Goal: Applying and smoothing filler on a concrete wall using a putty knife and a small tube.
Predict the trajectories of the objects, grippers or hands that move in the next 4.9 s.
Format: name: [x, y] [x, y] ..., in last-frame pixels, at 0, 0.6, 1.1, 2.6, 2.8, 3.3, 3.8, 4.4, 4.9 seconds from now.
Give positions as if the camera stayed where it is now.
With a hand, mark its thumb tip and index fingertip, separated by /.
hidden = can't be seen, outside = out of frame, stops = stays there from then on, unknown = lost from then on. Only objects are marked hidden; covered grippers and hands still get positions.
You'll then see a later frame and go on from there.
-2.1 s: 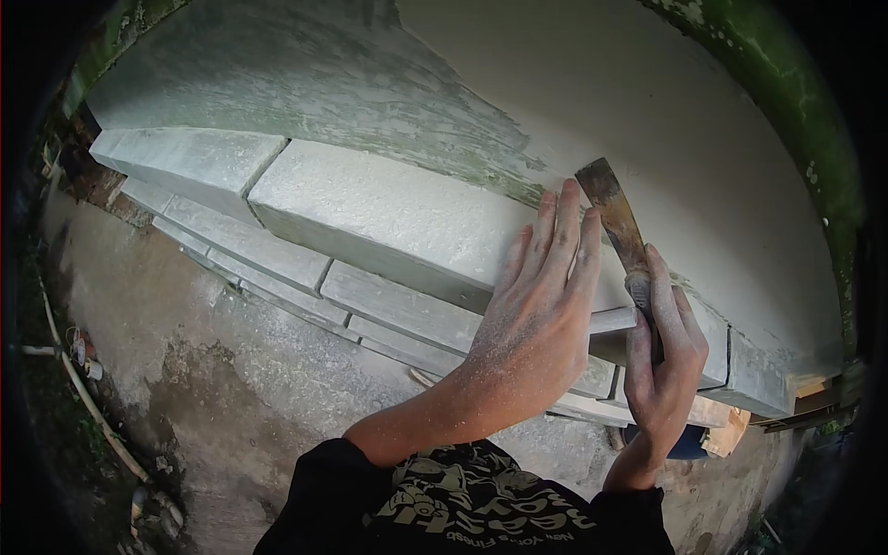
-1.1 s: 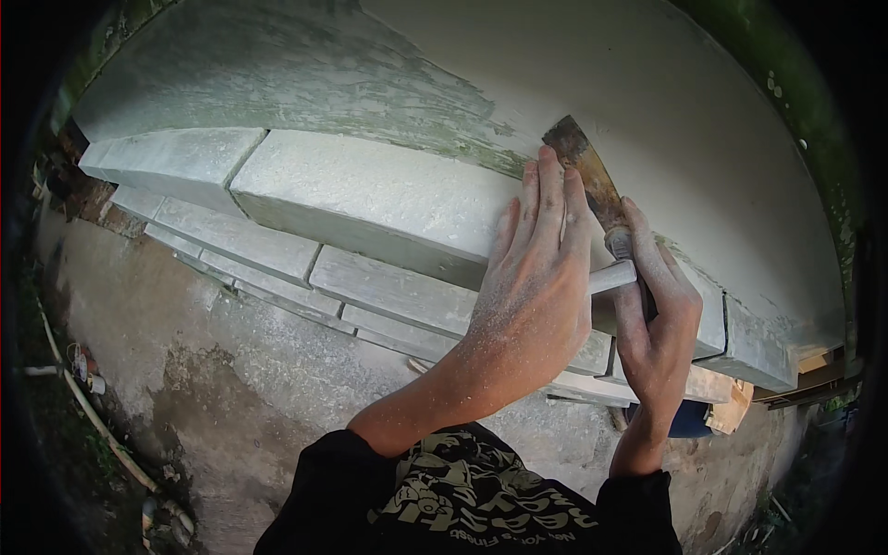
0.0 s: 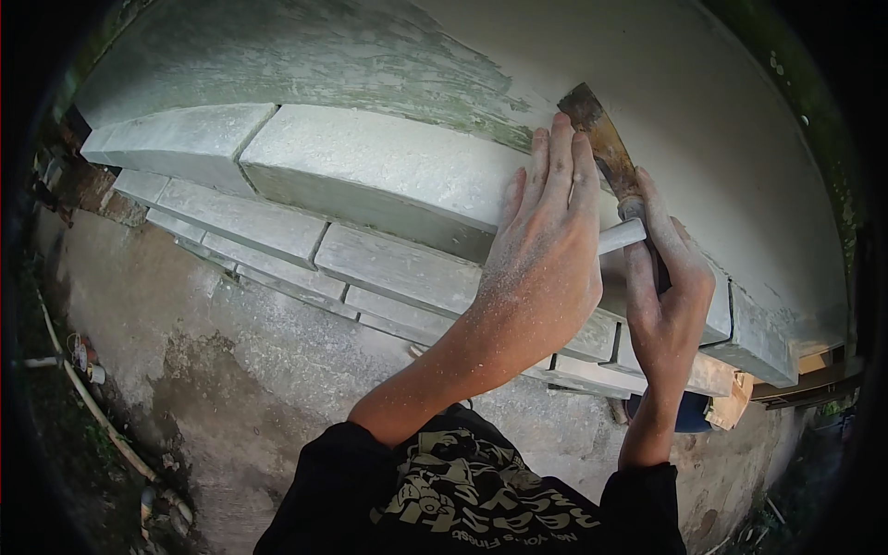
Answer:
rusty putty knife with dark handle: [623, 185] [571, 129] [613, 206] [607, 205] [613, 205] [572, 188] [611, 206] [610, 217] [614, 196]
small white tube: [616, 237] [590, 197] [596, 263] [590, 258] [593, 261] [557, 240] [596, 260] [617, 261] [610, 250]
left hand: [574, 226]/[559, 136] [560, 205]/[542, 119] [551, 247]/[560, 158] [526, 234]/[541, 145] [535, 231]/[549, 145] [509, 219]/[512, 141] [547, 233]/[551, 152] [565, 257]/[563, 166] [565, 239]/[570, 150]
right hand: [630, 238]/[634, 168] [602, 196]/[599, 119] [633, 247]/[627, 184] [621, 229]/[616, 172] [625, 242]/[621, 184] [592, 226]/[587, 164] [627, 253]/[628, 193] [629, 258]/[630, 203] [632, 245]/[633, 185]

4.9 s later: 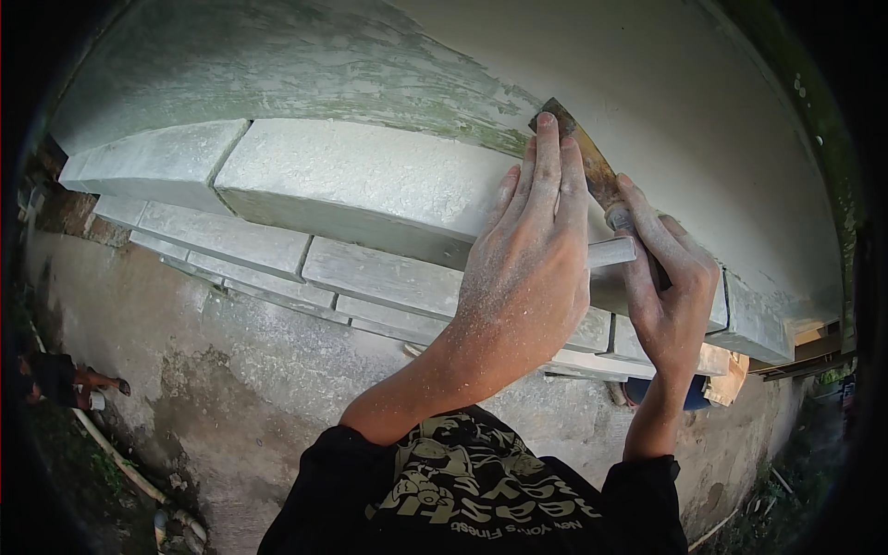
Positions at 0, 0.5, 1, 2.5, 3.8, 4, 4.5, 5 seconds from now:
rusty putty knife with dark handle: [608, 196] [617, 186] [608, 180] [595, 206] [605, 222] [599, 213] [615, 219] [623, 202]
small white tube: [606, 253] [613, 261] [594, 260] [582, 263] [591, 277] [596, 264] [612, 265] [596, 267]
left hand: [559, 242]/[560, 150] [567, 239]/[564, 152] [547, 232]/[544, 145] [541, 240]/[530, 154] [547, 257]/[542, 174] [547, 257]/[542, 174] [569, 255]/[555, 169] [555, 256]/[542, 173]
right hand: [627, 244]/[627, 184] [630, 230]/[631, 172] [613, 225]/[614, 165] [611, 239]/[607, 181] [622, 255]/[621, 196] [621, 255]/[618, 194] [629, 250]/[624, 195] [643, 249]/[643, 191]

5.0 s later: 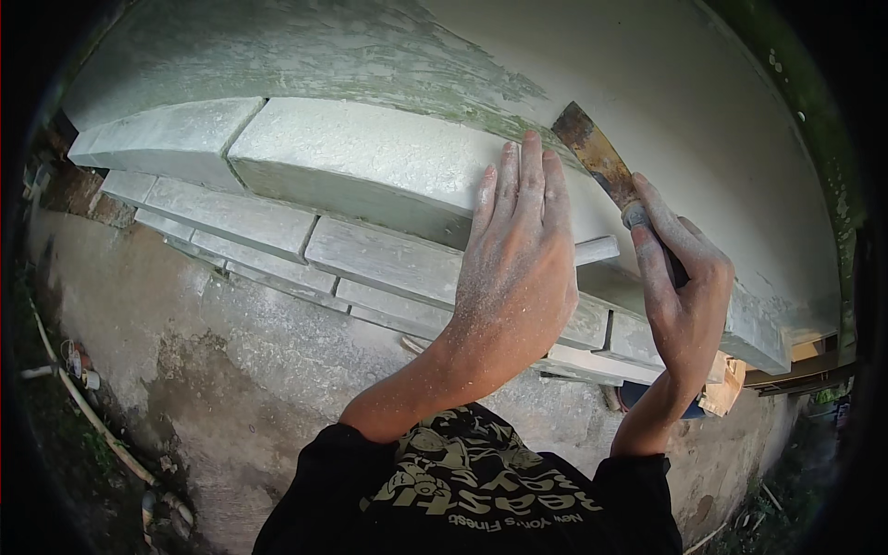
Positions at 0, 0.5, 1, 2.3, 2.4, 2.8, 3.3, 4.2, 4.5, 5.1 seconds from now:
rusty putty knife with dark handle: [620, 189] [623, 184] [621, 177] [610, 203] [610, 202] [587, 192] [620, 201] [591, 183] [594, 183] [628, 194]
small white tube: [592, 251] [606, 248] [615, 251] [611, 257] [608, 257] [589, 255] [602, 258] [604, 234] [600, 232] [613, 240]
left hand: [553, 240]/[542, 158] [565, 241]/[562, 155] [572, 242]/[566, 156] [568, 251]/[563, 165] [565, 249]/[560, 163] [546, 235]/[539, 150] [561, 239]/[555, 160] [557, 228]/[547, 145] [553, 232]/[545, 151] [571, 235]/[561, 152]
right hand: [639, 235]/[639, 179] [637, 230]/[637, 174] [634, 218]/[634, 165] [630, 235]/[623, 183] [630, 238]/[623, 184] [608, 226]/[600, 167] [640, 234]/[634, 182] [628, 223]/[620, 171] [621, 229]/[613, 173] [641, 235]/[642, 182]

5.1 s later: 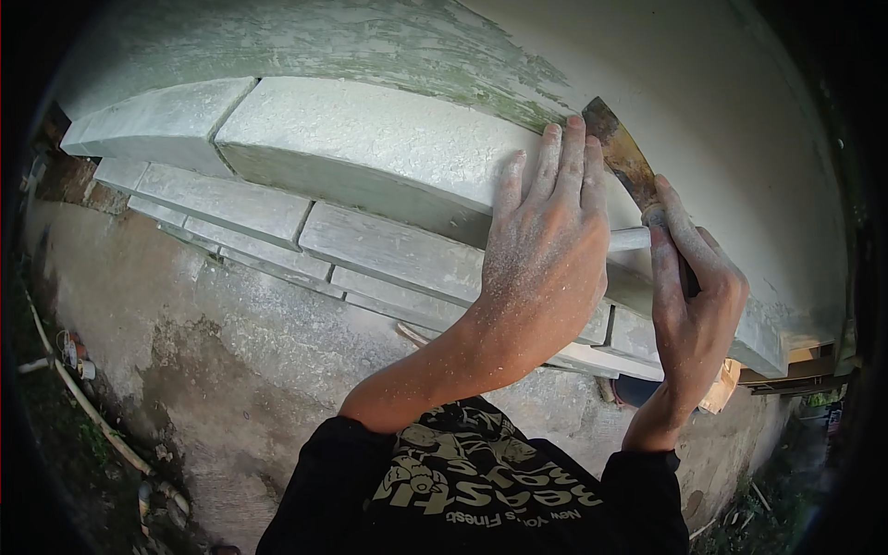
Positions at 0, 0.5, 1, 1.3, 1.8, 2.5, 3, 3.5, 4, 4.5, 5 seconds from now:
rusty putty knife with dark handle: [644, 191] [643, 182] [612, 154] [600, 279] [498, 332] [449, 354] [544, 260] [592, 173] [590, 165] [593, 162] [570, 145]
small white tube: [626, 239] [630, 236] [626, 204] [506, 381] [392, 352] [351, 339] [354, 365] [551, 232] [540, 225] [551, 225] [533, 213]
left hand: [581, 231]/[575, 143] [589, 230]/[575, 142] [574, 206]/[553, 115] [494, 312]/[527, 242] [339, 419]/[337, 417] [354, 339]/[358, 340] [371, 297]/[373, 246] [545, 208]/[543, 111] [529, 200]/[517, 104] [535, 206]/[538, 101] [483, 196]/[509, 84]
right hand: [656, 236]/[659, 180] [656, 227]/[659, 173] [638, 206]/[630, 144] [606, 329]/[625, 279] [490, 448]/[491, 452] [453, 364]/[450, 347] [575, 328]/[588, 265] [617, 242]/[628, 178] [610, 233]/[626, 167] [617, 226]/[628, 164] [594, 207]/[602, 146]

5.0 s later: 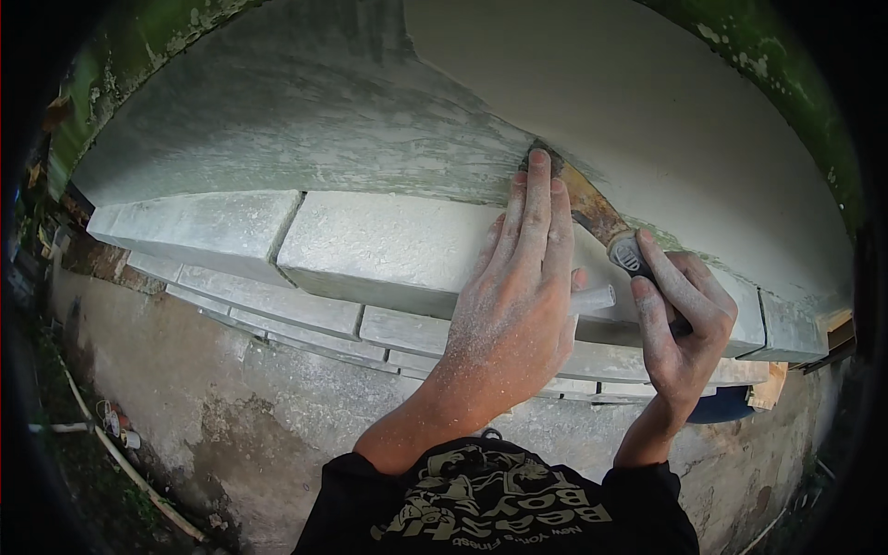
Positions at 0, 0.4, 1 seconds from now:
rusty putty knife with dark handle: [612, 232] [592, 231] [596, 240]
small white tube: [588, 300] [572, 290] [572, 297]
left hand: [541, 287]/[553, 183] [526, 286]/[536, 180] [531, 284]/[531, 181]
right hand: [638, 283]/[639, 228] [621, 292]/[627, 231] [617, 294]/[623, 237]

